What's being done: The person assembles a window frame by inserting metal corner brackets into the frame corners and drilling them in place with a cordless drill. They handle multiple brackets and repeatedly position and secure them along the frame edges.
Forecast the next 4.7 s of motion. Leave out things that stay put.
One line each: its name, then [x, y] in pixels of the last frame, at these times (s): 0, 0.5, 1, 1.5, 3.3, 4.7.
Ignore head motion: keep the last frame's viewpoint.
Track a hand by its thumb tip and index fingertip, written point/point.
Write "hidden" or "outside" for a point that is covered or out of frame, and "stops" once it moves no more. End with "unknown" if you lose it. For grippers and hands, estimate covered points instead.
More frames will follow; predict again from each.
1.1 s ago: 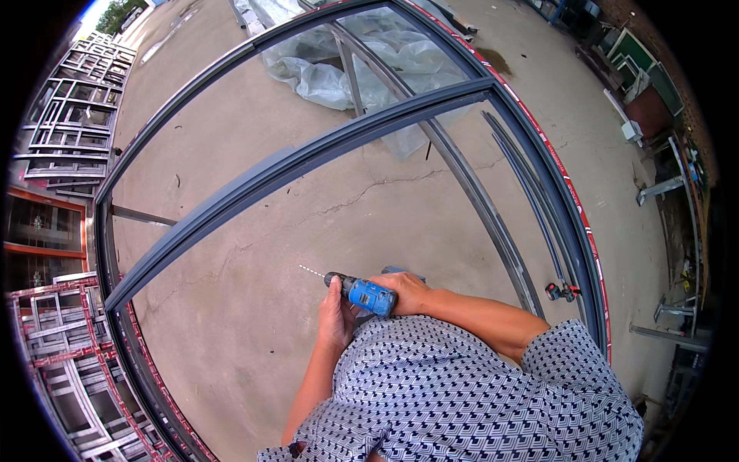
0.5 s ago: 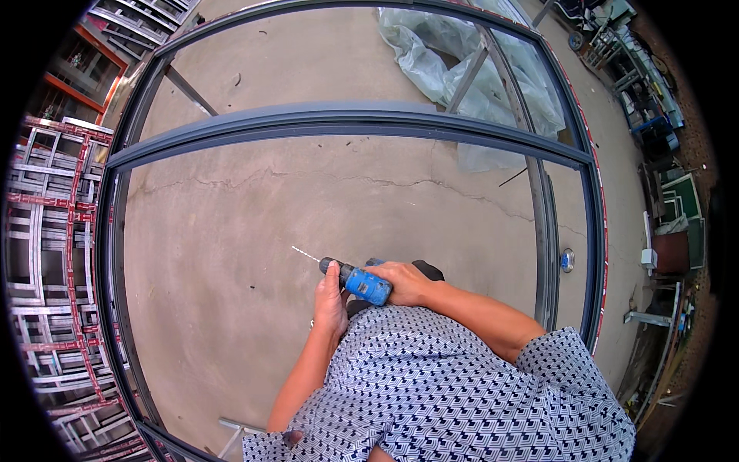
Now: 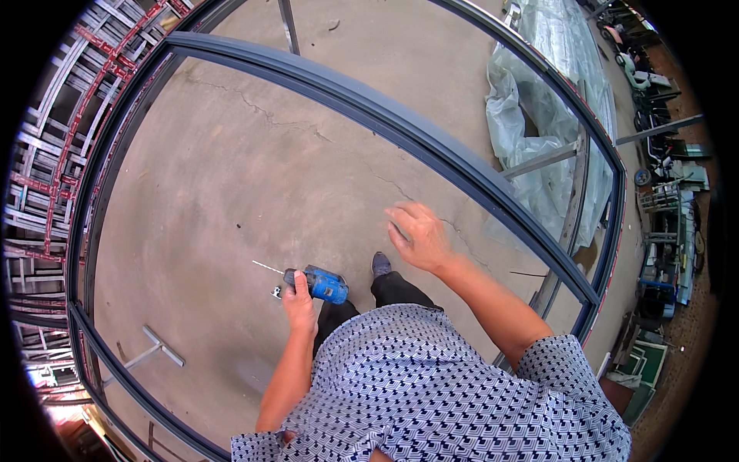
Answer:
blue cordless drill: [321, 285] [327, 284] [328, 268] [316, 257] stops
left hand: [297, 273]/[308, 278] [310, 275]/[320, 284] [309, 258]/[319, 268] [303, 246]/[309, 254] [311, 292]/[314, 296] [304, 344]/[311, 346]
right hand: [393, 228]/[391, 212] [398, 133]/[419, 107] [442, 126]/[462, 110] [443, 112]/[460, 101] [390, 140]/[416, 120] [402, 125]/[419, 103]

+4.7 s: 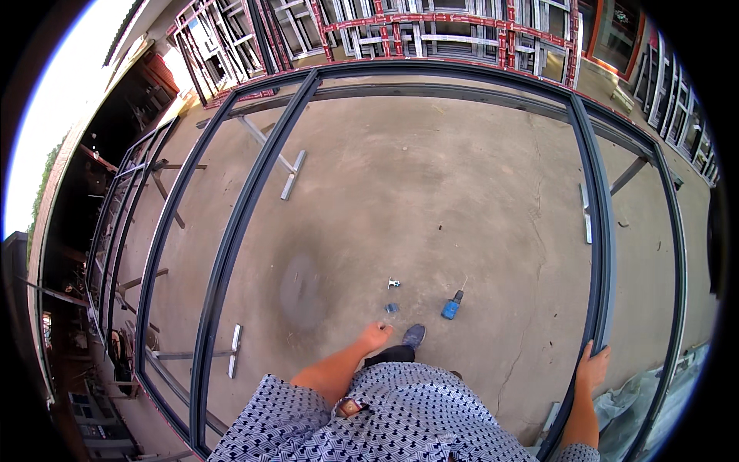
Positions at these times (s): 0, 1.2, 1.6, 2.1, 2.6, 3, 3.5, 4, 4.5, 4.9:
left hand: [389, 327]/[384, 332] [365, 386]/[372, 391] [342, 381]/[349, 387] [333, 395]/[339, 399] [333, 397]/[340, 401] [328, 403]/[332, 405] [316, 369]/[314, 373] [339, 330]/[337, 335] [330, 344]/[326, 347] [319, 352]/[317, 357]
right hand: [593, 343]/[608, 345] [597, 325]/[604, 337] [579, 357]/[588, 358] [522, 354]/[544, 339] [491, 363]/[493, 365] [465, 364]/[467, 362] [464, 396]/[463, 397] [464, 414]/[462, 413] [468, 409]/[465, 410] [469, 397]/[466, 399]

